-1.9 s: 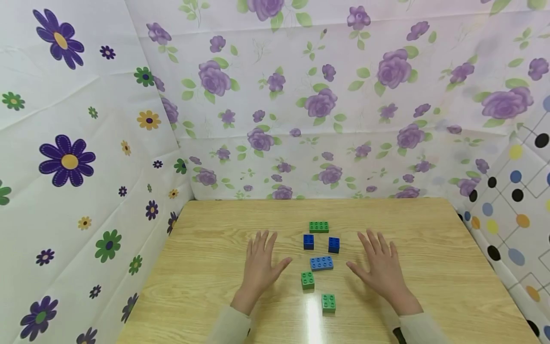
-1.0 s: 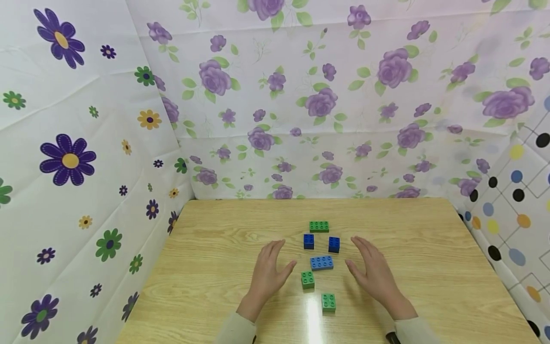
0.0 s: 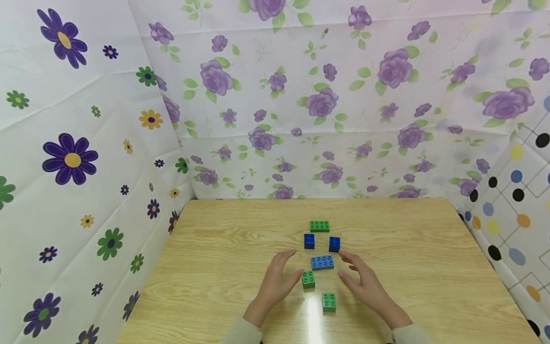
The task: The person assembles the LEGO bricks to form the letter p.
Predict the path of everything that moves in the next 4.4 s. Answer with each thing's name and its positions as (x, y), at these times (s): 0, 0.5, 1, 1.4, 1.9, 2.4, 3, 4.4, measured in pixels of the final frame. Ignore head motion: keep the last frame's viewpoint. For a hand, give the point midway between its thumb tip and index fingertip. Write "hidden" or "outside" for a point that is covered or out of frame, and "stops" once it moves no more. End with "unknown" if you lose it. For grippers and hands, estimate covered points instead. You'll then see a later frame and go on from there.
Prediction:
green square LEGO brick: (329, 302) (329, 302) (329, 302) (329, 302) (329, 302) (329, 301) (330, 300) (328, 281)
left hand: (296, 258) (300, 265) (302, 270) (304, 272) stops
right hand: (333, 259) (329, 266) (324, 282) (324, 290) (325, 295) (326, 295) (326, 294) (325, 275)

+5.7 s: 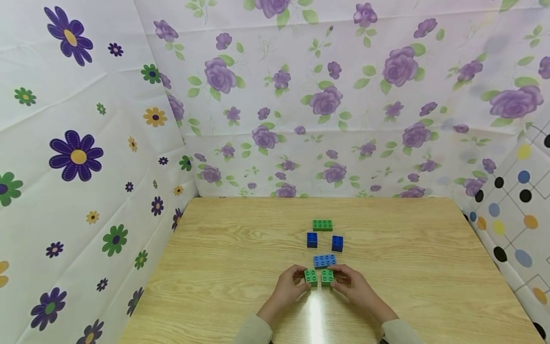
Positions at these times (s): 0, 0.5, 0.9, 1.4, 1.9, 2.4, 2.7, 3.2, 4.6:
green square LEGO brick: (311, 277) (311, 277) (310, 277) (310, 273) (315, 266) (325, 265) (326, 269) stops
left hand: (305, 274) (305, 274) (305, 274) (305, 268) (310, 263) (319, 261) (321, 265) stops

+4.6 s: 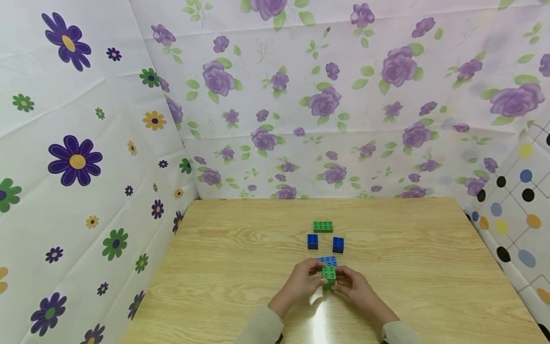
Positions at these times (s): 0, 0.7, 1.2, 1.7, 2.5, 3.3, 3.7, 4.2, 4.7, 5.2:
light blue long LEGO plate: (327, 261) (327, 261) (327, 261) (327, 261) (327, 261) (325, 261) (327, 262) (331, 261) (335, 257) (339, 255)
right hand: (326, 274) (326, 275) (328, 274) (332, 262) (326, 255) (325, 259) (326, 259) (329, 259) (332, 254) (337, 253)

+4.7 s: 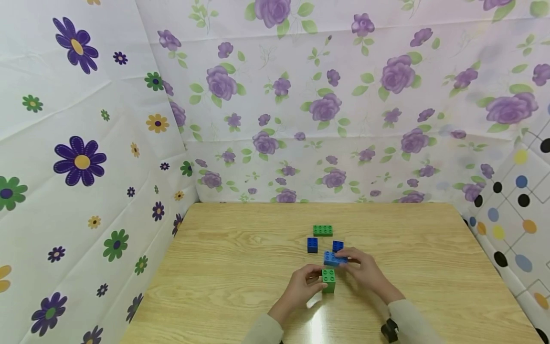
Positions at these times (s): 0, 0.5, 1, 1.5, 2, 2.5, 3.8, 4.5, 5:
light blue long LEGO plate: (335, 259) (339, 257) (340, 263) (336, 271) stops
right hand: (332, 258) (337, 256) (337, 262) (334, 271) (332, 272) stops

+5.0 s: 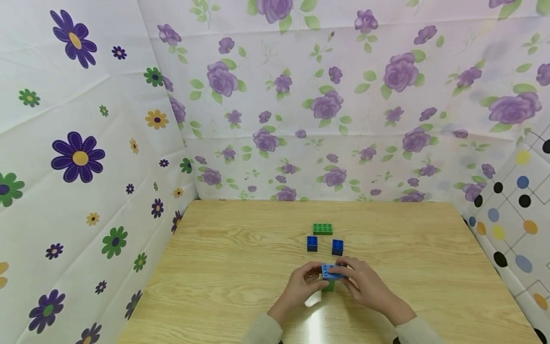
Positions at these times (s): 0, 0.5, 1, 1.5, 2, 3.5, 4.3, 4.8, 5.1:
right hand: (329, 273) (329, 274) (327, 258) (324, 243) (316, 236) (309, 238) (310, 234) (314, 235) (317, 235)

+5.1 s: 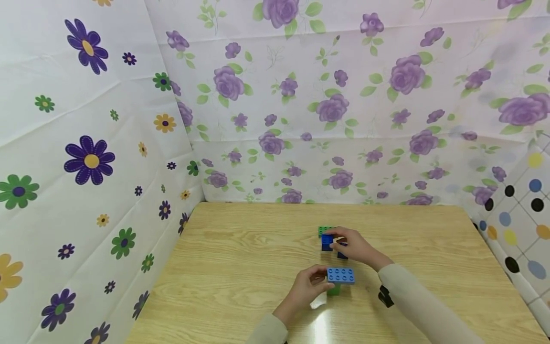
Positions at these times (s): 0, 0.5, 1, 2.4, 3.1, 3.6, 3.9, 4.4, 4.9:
dark blue square LEGO brick: (327, 243) (331, 247) (333, 252) (336, 270) stops
right hand: (322, 237) (325, 241) (330, 246) (332, 263) stops

